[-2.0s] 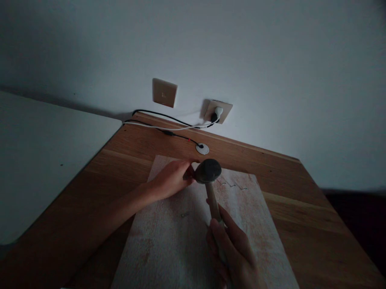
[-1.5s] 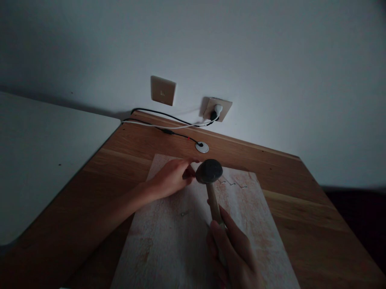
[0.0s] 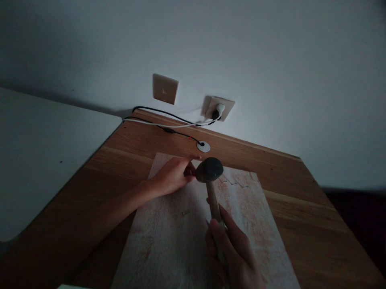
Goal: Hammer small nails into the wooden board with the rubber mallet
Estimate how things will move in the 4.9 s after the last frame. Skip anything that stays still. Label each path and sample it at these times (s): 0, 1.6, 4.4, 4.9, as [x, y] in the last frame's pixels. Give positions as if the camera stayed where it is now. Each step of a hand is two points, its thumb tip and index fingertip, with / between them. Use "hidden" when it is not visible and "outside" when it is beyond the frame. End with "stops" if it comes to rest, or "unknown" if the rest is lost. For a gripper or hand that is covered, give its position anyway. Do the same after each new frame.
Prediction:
left hand: [191, 177]/[203, 161] [191, 177]/[203, 163] [186, 172]/[189, 174] [188, 173]/[190, 176]

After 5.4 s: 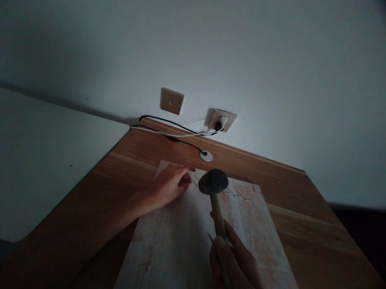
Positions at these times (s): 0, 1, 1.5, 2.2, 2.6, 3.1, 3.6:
rubber mallet with wooden handle: [215, 198] [204, 192] stops
right hand: [215, 227]/[206, 215] [204, 220]/[204, 212] stops

